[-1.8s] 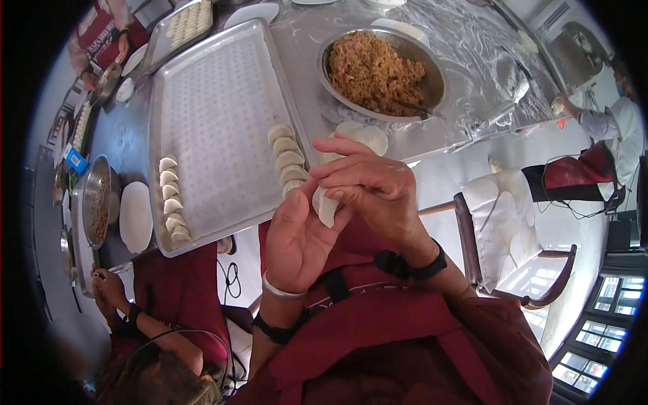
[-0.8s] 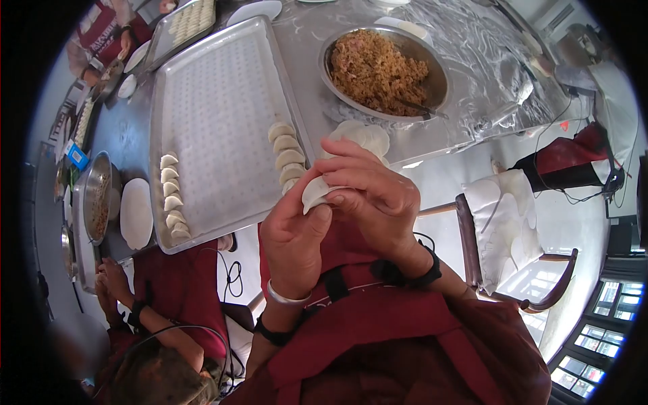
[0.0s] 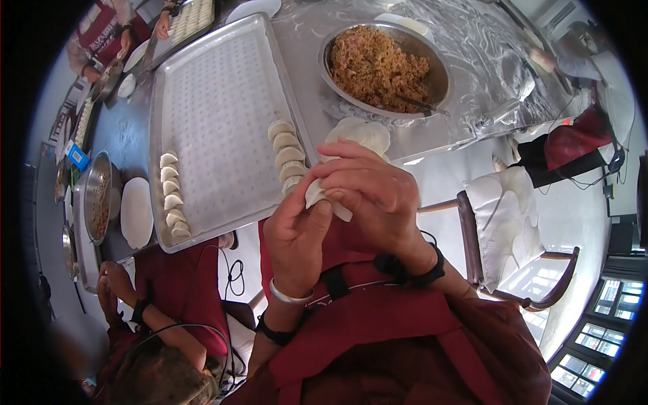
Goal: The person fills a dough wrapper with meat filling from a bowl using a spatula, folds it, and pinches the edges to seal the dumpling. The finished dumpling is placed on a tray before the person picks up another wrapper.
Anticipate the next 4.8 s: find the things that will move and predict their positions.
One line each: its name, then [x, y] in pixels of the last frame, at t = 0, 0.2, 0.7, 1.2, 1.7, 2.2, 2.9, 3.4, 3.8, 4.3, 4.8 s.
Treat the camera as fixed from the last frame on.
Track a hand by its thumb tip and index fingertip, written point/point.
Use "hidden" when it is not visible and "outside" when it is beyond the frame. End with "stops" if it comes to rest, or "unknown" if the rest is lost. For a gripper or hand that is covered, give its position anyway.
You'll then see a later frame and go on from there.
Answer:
folded white dumpling: [323, 196] [326, 203] [330, 207] [332, 211] [334, 212] [337, 217] [331, 205] [323, 202] [326, 193] [326, 204] [340, 203]
left hand: [323, 202]/[312, 170] [328, 205]/[321, 173] [329, 207]/[325, 176] [330, 208]/[332, 182] [335, 207]/[334, 181] [338, 214]/[333, 185] [338, 213]/[326, 180] [338, 225]/[322, 169] [306, 216]/[322, 169] [308, 205]/[330, 171] [316, 199]/[344, 170]
right hand: [325, 193]/[329, 182] [327, 198]/[328, 187] [323, 206]/[327, 190] [325, 208]/[328, 190] [329, 211]/[328, 195] [329, 228]/[322, 203] [324, 224]/[316, 193] [325, 209]/[317, 186] [323, 203]/[315, 175] [326, 211]/[317, 177] [339, 208]/[341, 162]

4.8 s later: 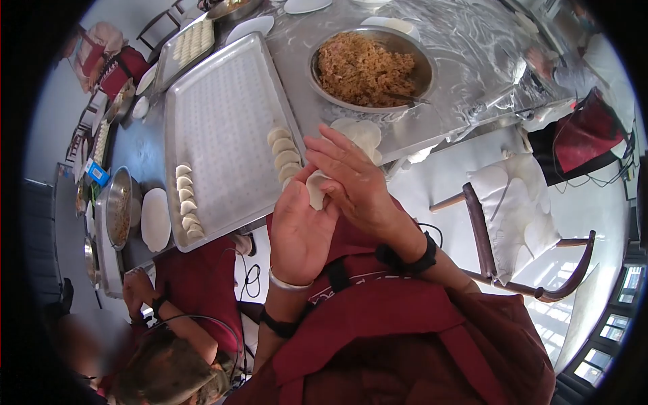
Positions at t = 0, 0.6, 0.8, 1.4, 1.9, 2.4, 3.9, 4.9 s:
folded white dumpling: [317, 189] [257, 124] [268, 118] [277, 123] stops
metal filling spatula: [408, 97] [408, 97] [408, 97] [408, 97] [408, 97] hidden [386, 102] [387, 100]
round white dough wrapper: hidden hidden hidden hidden hidden hidden [349, 142] [331, 155]
left hand: [290, 184]/[317, 160] [257, 124]/[259, 115] [265, 121]/[268, 110] [273, 123]/[276, 113] [270, 128]/[276, 117] [344, 149]/[351, 133] [337, 148]/[336, 143] [326, 138]/[330, 134]
right hand: [315, 193]/[313, 152] [351, 169]/[348, 154] [360, 162]/[358, 149] [362, 161]/[360, 149] [364, 153]/[365, 141] [380, 139]/[380, 128] [403, 89]/[402, 80] [408, 89]/[407, 86]

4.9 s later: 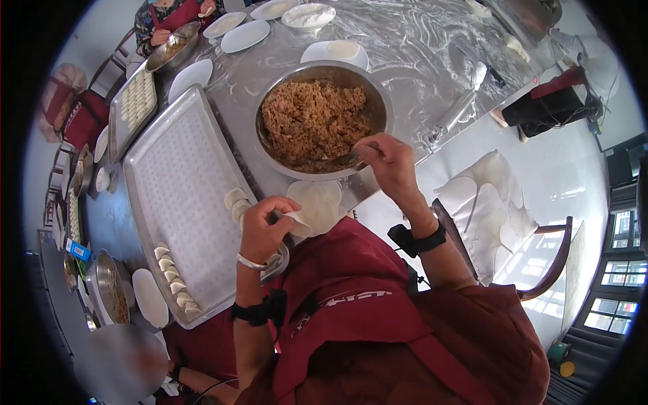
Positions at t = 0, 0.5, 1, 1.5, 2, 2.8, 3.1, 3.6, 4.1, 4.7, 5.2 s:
metal filling spatula: [342, 159] [359, 145] [366, 150] stops
round white dough wrapper: [297, 223] [306, 215] [304, 212] [304, 212] [304, 212] [302, 209] [304, 213] [303, 213] [302, 212] [301, 205] [290, 204]
left hand: [289, 219]/[291, 216] [290, 214]/[293, 205] [296, 231]/[295, 226] [318, 267]/[317, 262] [312, 272]/[310, 268] [309, 272]/[308, 267] [321, 271]/[319, 255] [313, 272]/[310, 257] [285, 260]/[283, 251] [294, 221]/[286, 220] [279, 199]/[271, 199]
right hand: [363, 148]/[360, 145] [375, 141]/[372, 136] [383, 151]/[381, 136] [293, 220]/[292, 204] [294, 225]/[296, 217] [290, 229]/[291, 225] [291, 220]/[290, 212] [301, 234]/[295, 212] [300, 215]/[291, 212] [313, 204]/[305, 194] [321, 235]/[310, 226]

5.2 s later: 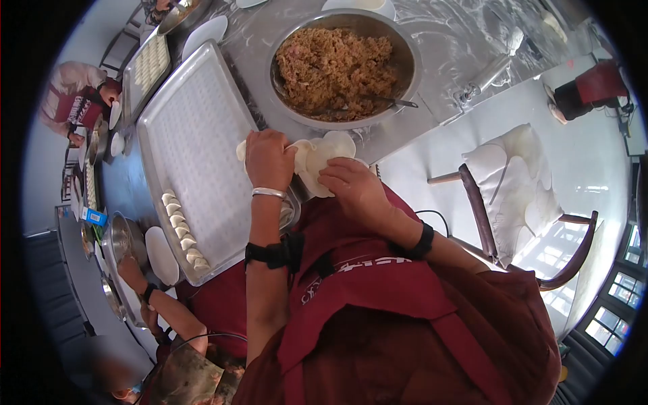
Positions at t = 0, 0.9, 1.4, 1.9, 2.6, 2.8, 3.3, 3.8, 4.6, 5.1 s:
round white dough wrapper: [307, 157] [304, 170] [305, 169] [286, 151] [288, 145] [332, 148] [319, 181] [302, 188] [300, 209] [302, 206]
left hand: [293, 150]/[285, 150] [303, 196]/[300, 198] [320, 210]/[313, 185] [320, 211]/[313, 191] [318, 208]/[313, 198] [303, 211]/[296, 198] [294, 194]/[301, 177] [280, 191]/[293, 174] [263, 195]/[292, 183] [272, 196]/[291, 185]
right hand: [336, 191]/[324, 179] [306, 161]/[295, 164] [308, 167]/[298, 166] [287, 140]/[285, 138] [283, 142]/[282, 135] [323, 156]/[319, 147] [318, 171]/[308, 160] [296, 194]/[290, 174] [307, 196]/[295, 194] [305, 186]/[303, 177]

